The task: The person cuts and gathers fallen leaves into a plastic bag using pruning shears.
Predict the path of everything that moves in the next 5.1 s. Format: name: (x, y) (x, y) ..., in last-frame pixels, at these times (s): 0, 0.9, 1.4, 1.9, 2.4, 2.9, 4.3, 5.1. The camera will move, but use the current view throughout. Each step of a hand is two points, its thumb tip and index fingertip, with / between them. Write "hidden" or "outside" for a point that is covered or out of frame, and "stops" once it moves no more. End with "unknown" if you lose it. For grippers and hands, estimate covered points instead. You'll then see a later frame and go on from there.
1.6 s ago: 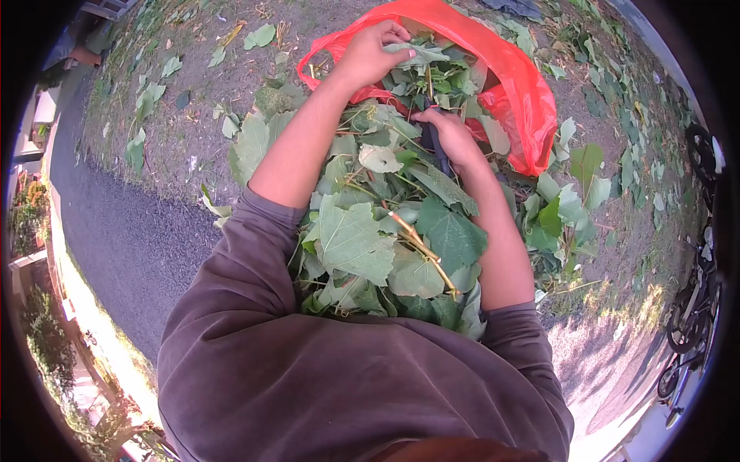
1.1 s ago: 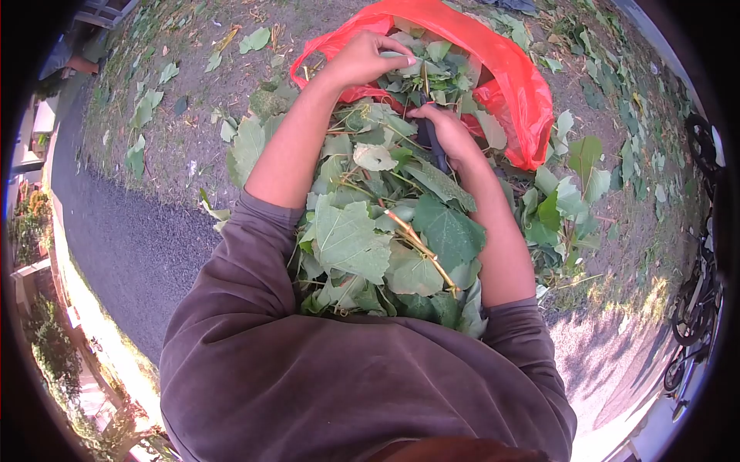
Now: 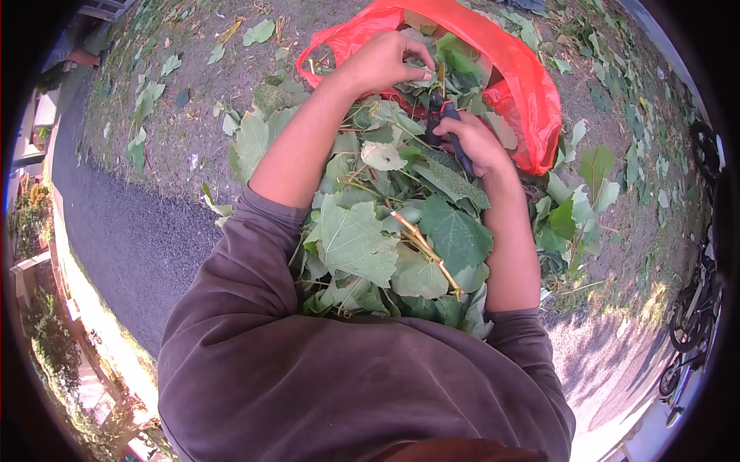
small bunch of green leaves: (423, 74) (418, 73) (420, 80) (417, 75) (414, 59) (414, 74) (421, 64) (419, 76)
left hand: (427, 78)/(429, 67) (418, 69)/(419, 57) (419, 78)/(426, 69) (416, 70)/(421, 61) (412, 51)/(417, 42) (411, 74)/(418, 64) (425, 57)/(419, 46) (420, 75)/(415, 66)
right hand: (435, 126)/(433, 127) (419, 107)/(421, 114) (416, 123)/(419, 124) (413, 116)/(423, 127) (419, 113)/(415, 116) stops

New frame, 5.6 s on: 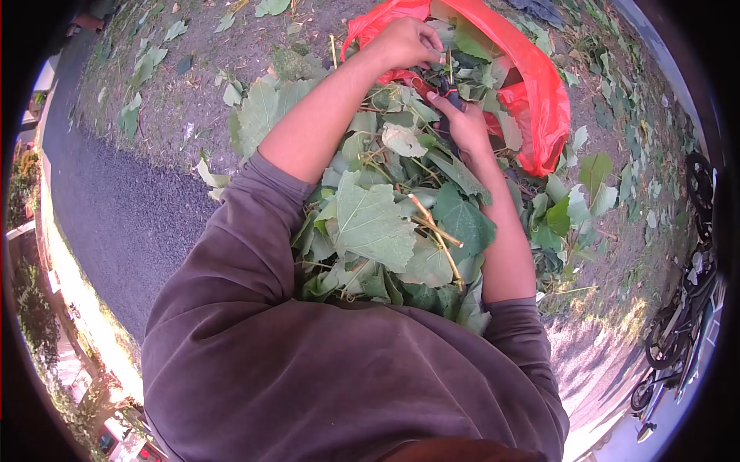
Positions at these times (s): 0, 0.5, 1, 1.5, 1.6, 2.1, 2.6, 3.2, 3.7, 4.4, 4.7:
black-handled pruning shears: (450, 92) (449, 93) (451, 91) (456, 84) (456, 84) (456, 85) (457, 83) (461, 79) (462, 79) (458, 82) (455, 81)
left hand: (441, 62)/(438, 53) (438, 65)/(438, 60) (442, 63)/(439, 57) (454, 56)/(460, 47) (451, 56)/(458, 50) (452, 63)/(456, 64) (456, 65)/(451, 48) (462, 59)/(457, 41) (462, 63)/(456, 45) (459, 70)/(446, 62) (456, 60)/(448, 48)
right hand: (430, 95)/(434, 106) (438, 100)/(430, 105) (435, 93)/(438, 106) (446, 92)/(437, 97) (448, 93)/(436, 97) (446, 91)/(440, 99) (450, 88)/(440, 96) (456, 86)/(440, 89) (460, 88)/(442, 91) (452, 92)/(439, 95) (453, 91)/(438, 91)

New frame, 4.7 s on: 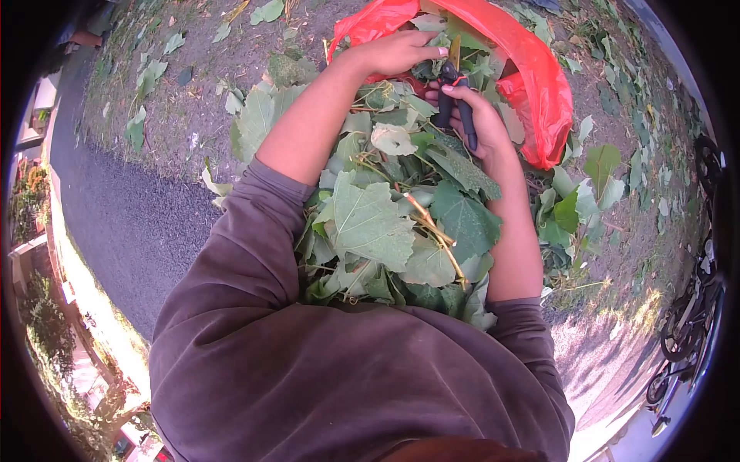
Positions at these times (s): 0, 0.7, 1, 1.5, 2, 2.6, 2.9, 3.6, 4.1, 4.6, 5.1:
black-handled pruning shears: (450, 75) (453, 74) (456, 71) (459, 71) (485, 66) (464, 67) (464, 67) (449, 73) (482, 63) (528, 57) (554, 112)
red plastic bag: (501, 58) (501, 58) (501, 58) (501, 58) (501, 58) (501, 58) (501, 58) (501, 58) (501, 58) (461, 49) (470, 57)
left hand: (449, 53)/(441, 42) (446, 51)/(446, 47) (447, 51)/(443, 45) (447, 49)/(446, 50) (426, 33)/(421, 32) (449, 58)/(447, 37) (439, 39)/(439, 30) (447, 29)/(454, 15) (450, 33)/(455, 22) (454, 51)/(453, 28) outside
right hand: (447, 86)/(433, 86) (453, 83)/(439, 93) (453, 79)/(441, 93) (450, 77)/(444, 95) (478, 75)/(459, 80) (465, 77)/(445, 77) (465, 77)/(446, 77) (451, 83)/(433, 83) (483, 76)/(463, 70) (549, 72)/(512, 45) (576, 127)/(556, 119)

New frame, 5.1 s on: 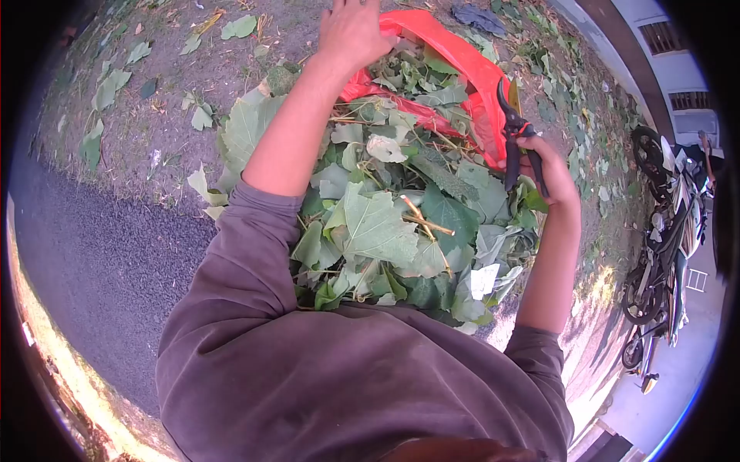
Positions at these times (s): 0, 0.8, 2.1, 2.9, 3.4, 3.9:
black-handled pruning shears: (515, 124) (630, 132) (554, 210) (519, 190) (584, 162) (549, 62)
red plastic bag: (439, 81) (453, 73) (464, 57) stops
vine cutting with large leaves: (264, 113) (264, 113) (303, 118) (350, 80) (437, 23) (443, 61)
left hand: (404, 30)/(388, 3) outside (300, 73)/(317, 67) outside outside outside/(472, 2)
right hand: (533, 134)/(514, 129) (642, 151)/(614, 120) (564, 238)/(532, 196) (531, 217)/(498, 180) (594, 194)/(556, 144) (562, 72)/(528, 58)

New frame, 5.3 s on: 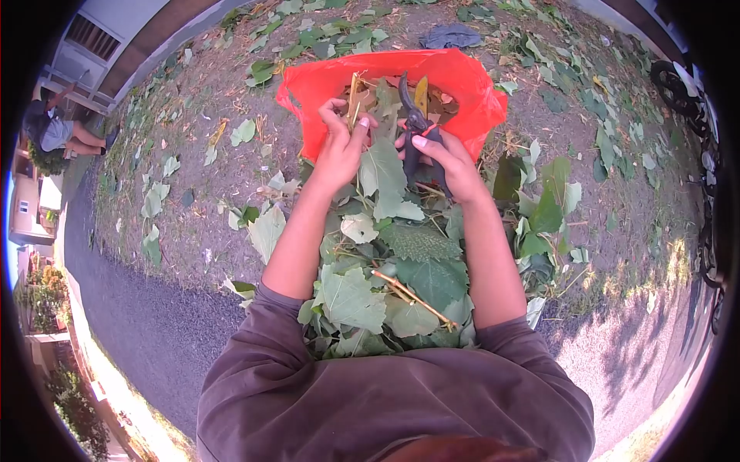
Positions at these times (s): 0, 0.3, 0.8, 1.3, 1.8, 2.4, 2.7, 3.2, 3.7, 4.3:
black-handled pruning shears: (417, 125) (412, 136) (399, 146) (395, 152) (399, 144) (411, 130) (410, 127) (405, 132) stops
vine cutting with large leaves: (372, 144) (370, 149) (356, 157) (345, 156) (370, 156) (372, 137) (371, 133) (380, 143) (374, 136) (373, 139)
left hand: (363, 119)/(347, 107) (363, 116)/(374, 129) (337, 106)/(369, 149) (326, 108)/(339, 147) (376, 122)/(368, 164) (373, 128)/(378, 125) (368, 127)/(371, 118) (376, 140)/(382, 125) (370, 129)/(373, 116) (372, 132)/(375, 127)
right hand: (419, 138)/(402, 129) (407, 144)/(403, 152) (399, 154)/(396, 163) (400, 155)/(394, 167) (401, 151)/(391, 160) (404, 137)/(403, 147) (403, 138)/(400, 144) (404, 144)/(393, 143) (396, 147)/(398, 152) (395, 145)/(392, 151)

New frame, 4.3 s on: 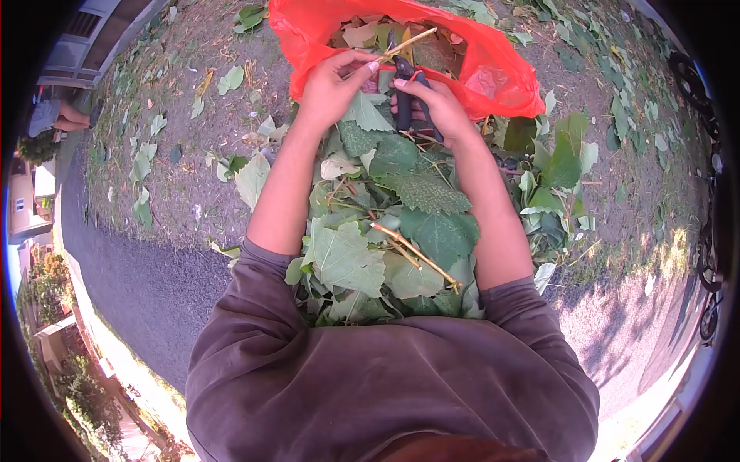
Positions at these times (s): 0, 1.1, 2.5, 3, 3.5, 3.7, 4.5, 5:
black-handled pruning shears: (406, 72) (402, 77) (403, 73) (399, 75) (397, 78) (395, 81) (394, 80) (394, 87)
left hand: (372, 67)/(376, 62) (372, 63)/(376, 49) (364, 63)/(376, 46) (368, 64)/(374, 47) (368, 68)/(372, 55) (365, 68)/(372, 57) stops
right hand: (399, 81)/(395, 89) (389, 92)/(395, 95) (389, 85)/(397, 98) (396, 87)/(381, 90) (394, 95)/(381, 95) (387, 98)/(384, 104) (391, 98)/(376, 95) (399, 105)/(382, 106)

